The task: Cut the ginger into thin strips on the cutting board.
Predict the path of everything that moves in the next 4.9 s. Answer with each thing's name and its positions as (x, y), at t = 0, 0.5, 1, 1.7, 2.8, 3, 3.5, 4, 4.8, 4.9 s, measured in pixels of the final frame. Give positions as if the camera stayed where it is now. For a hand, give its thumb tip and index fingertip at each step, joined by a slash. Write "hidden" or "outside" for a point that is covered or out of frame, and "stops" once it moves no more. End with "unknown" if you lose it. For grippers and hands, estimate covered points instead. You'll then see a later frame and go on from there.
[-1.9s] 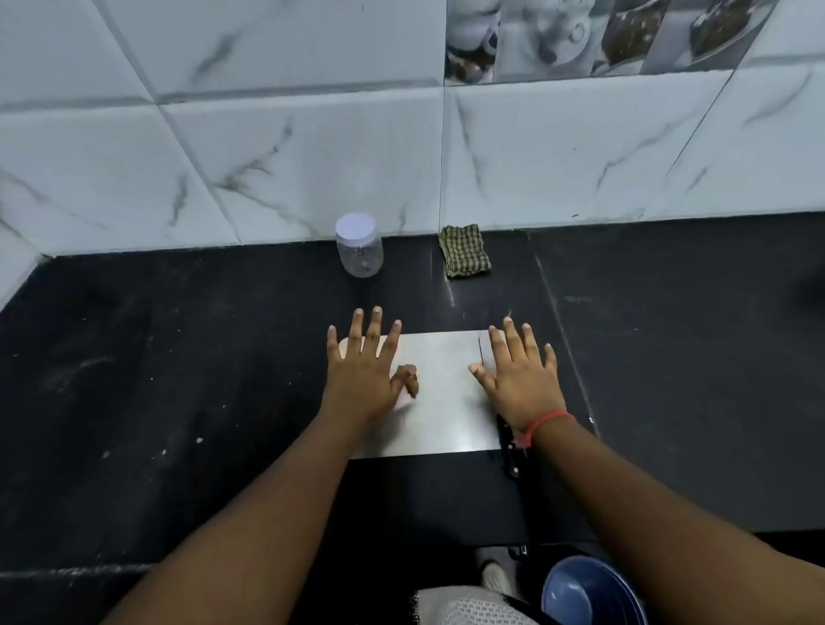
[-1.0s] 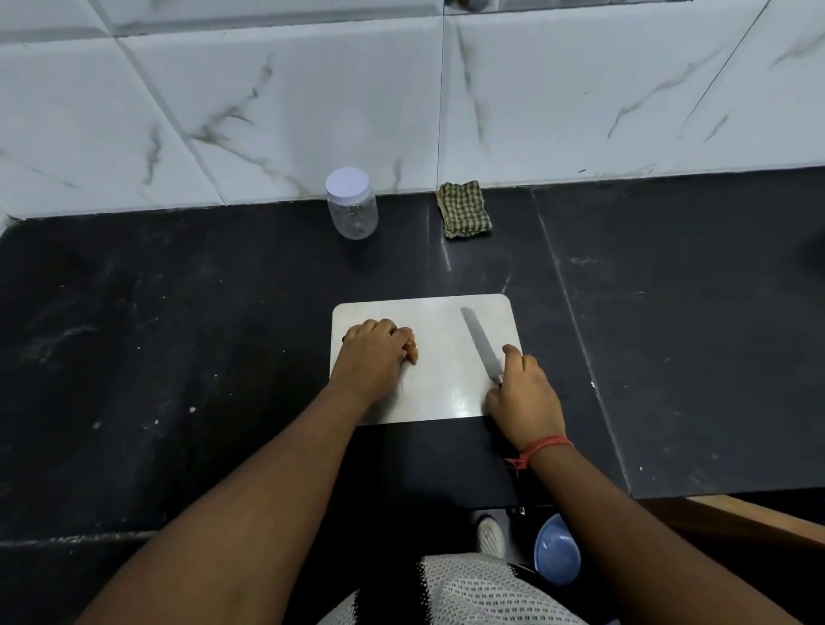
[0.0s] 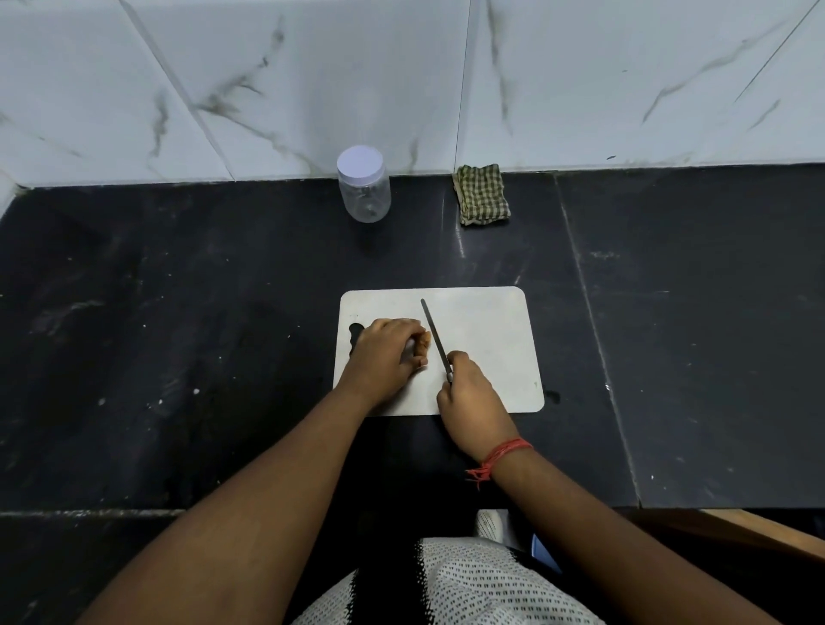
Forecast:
black-handled knife: (441, 349) (438, 330) (438, 314) (420, 307) (424, 300) (424, 299) (427, 310) (445, 327) (459, 268) (477, 267)
right hand: (451, 387)/(444, 373) (451, 393)/(438, 367) (447, 382)/(435, 354) (447, 376)/(438, 366) (444, 371)/(435, 361) (445, 370)/(435, 360) (451, 382)/(442, 368) (474, 407)/(462, 391) (486, 324)/(484, 325) (504, 321)/(501, 325)

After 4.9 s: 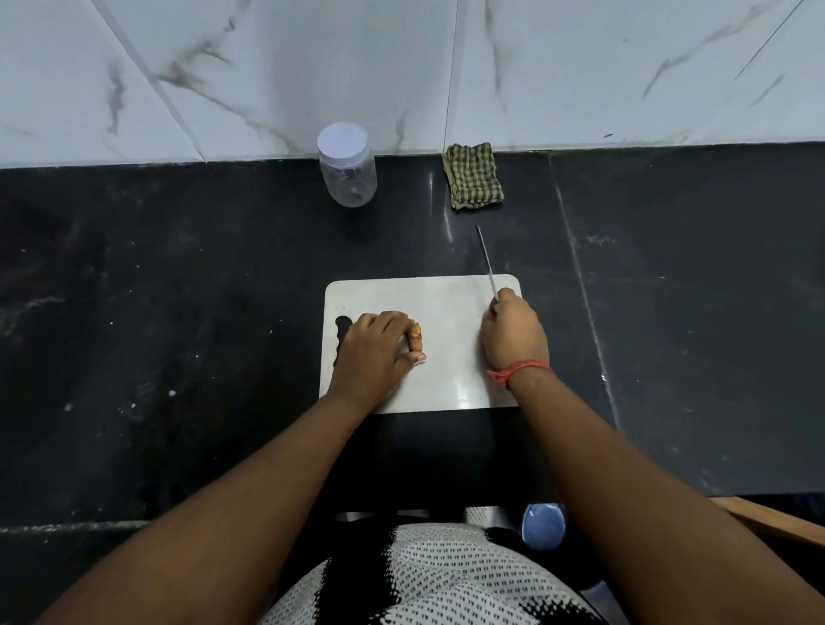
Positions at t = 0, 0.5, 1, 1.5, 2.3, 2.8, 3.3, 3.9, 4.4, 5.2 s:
black-handled knife: (491, 274) (504, 274) (449, 319) (448, 336) (442, 343) (446, 338) (441, 345) (430, 346) (429, 345) (422, 335)
left hand: (420, 357)/(409, 329) (414, 344)/(407, 318) (413, 353)/(410, 330) (417, 353)/(409, 326) (413, 342)/(400, 336) (397, 334)/(399, 313) (414, 345)/(411, 321) (416, 348)/(408, 328) (417, 349)/(407, 328) (414, 348)/(406, 337)
right hand: (501, 312)/(498, 316) (502, 315)/(502, 308) (453, 350)/(451, 339) (454, 364)/(451, 364) (450, 377)/(448, 373) (453, 372)/(450, 366) (449, 380)/(447, 378) (445, 388)/(436, 384) (444, 386)/(437, 380) (436, 375)/(431, 364)

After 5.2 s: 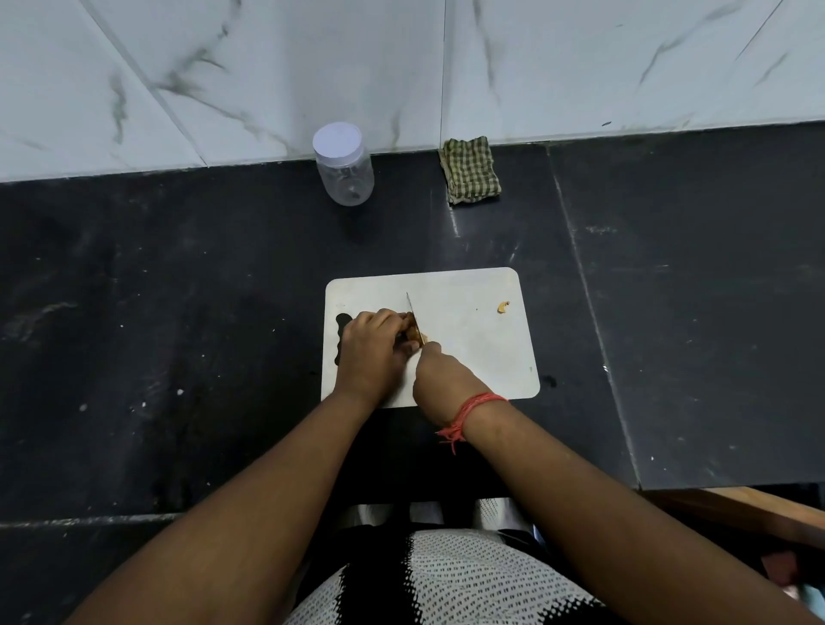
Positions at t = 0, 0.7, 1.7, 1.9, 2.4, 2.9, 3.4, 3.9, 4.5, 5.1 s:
black-handled knife: (418, 330) (418, 335) (419, 343) (427, 348) (441, 348) (443, 348) (433, 347) (439, 352) (443, 337) (435, 350)
right hand: (431, 369)/(427, 359) (434, 381)/(431, 368) (425, 410)/(428, 392) (447, 413)/(451, 386) (466, 398)/(463, 400) (468, 387)/(461, 385) (456, 387)/(450, 386) (461, 403)/(462, 404) (471, 380)/(463, 376) (463, 391)/(458, 382)

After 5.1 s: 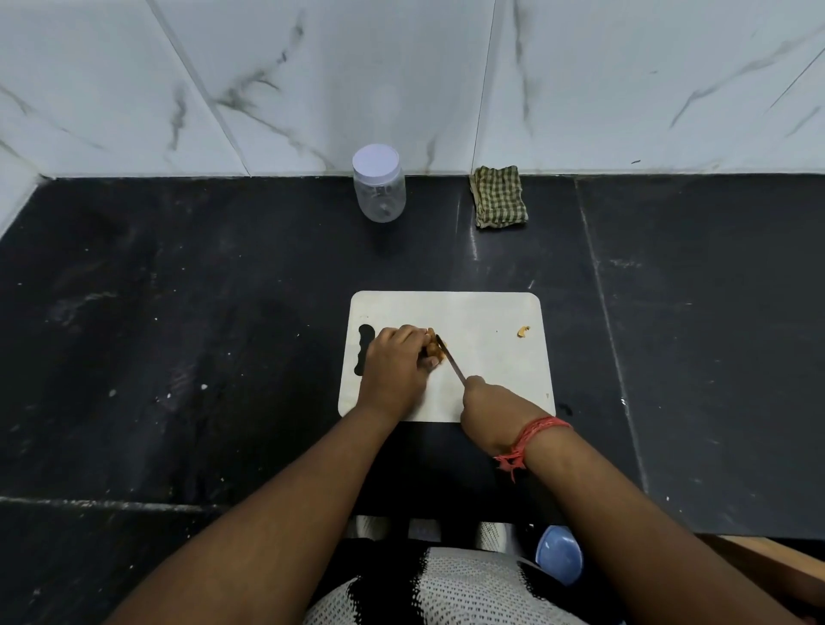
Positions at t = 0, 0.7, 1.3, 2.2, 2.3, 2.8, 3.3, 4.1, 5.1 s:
black-handled knife: (455, 366) (472, 351) (449, 304) (536, 290) (521, 293) (475, 333) (465, 343) (460, 351) (441, 338)
right hand: (480, 409)/(476, 400) (494, 394)/(488, 391) (456, 340)/(460, 339) (535, 334)/(529, 330) (525, 341)/(512, 333) (478, 368)/(470, 357) (471, 377)/(467, 370) (472, 392)/(467, 387) (452, 374)/(448, 361)

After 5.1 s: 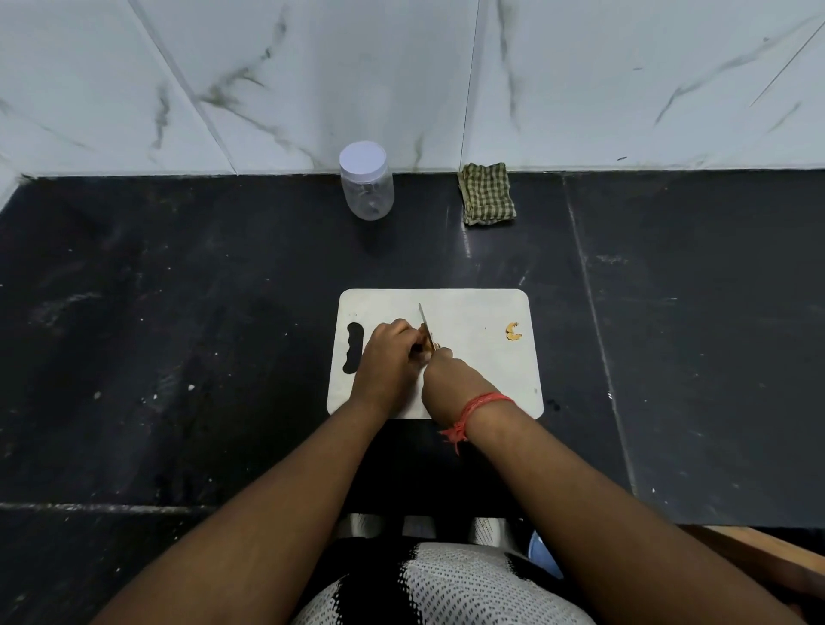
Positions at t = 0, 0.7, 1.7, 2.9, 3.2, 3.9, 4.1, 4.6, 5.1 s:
black-handled knife: (429, 336) (430, 334) (432, 346) (442, 365) (436, 350) (435, 353) (443, 365) (443, 370) (440, 362)
right hand: (440, 372)/(437, 359) (445, 373)/(444, 364) (456, 386)/(448, 375) (468, 410)/(457, 398) (461, 397)/(450, 383) (460, 397)/(449, 383) (469, 413)/(459, 397) (471, 418)/(460, 402) (465, 409)/(456, 392)

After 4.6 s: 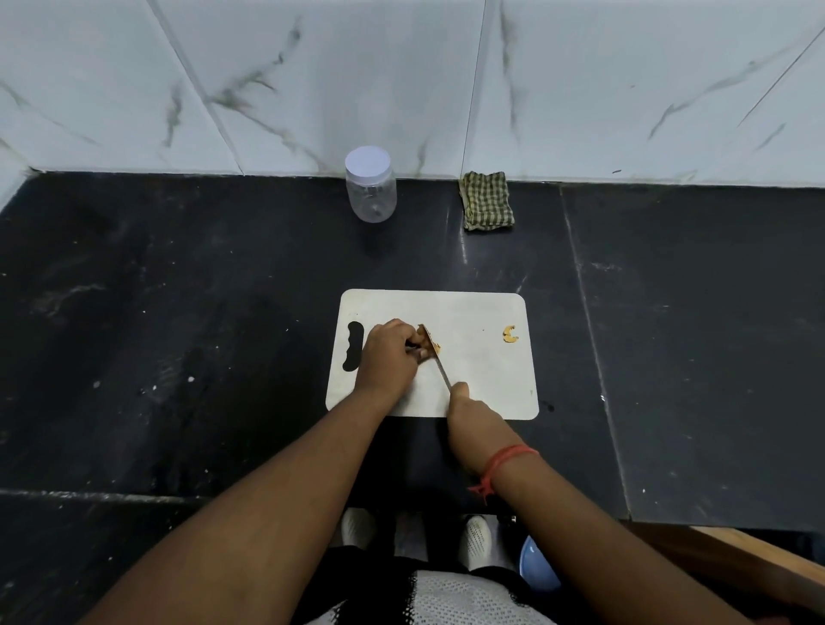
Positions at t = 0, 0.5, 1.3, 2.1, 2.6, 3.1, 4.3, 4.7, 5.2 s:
right hand: (467, 414)/(457, 399) (462, 405)/(453, 389) (467, 409)/(455, 396) (470, 418)/(459, 409) (471, 416)/(461, 402) (479, 428)/(468, 416) (469, 398)/(458, 390) stops

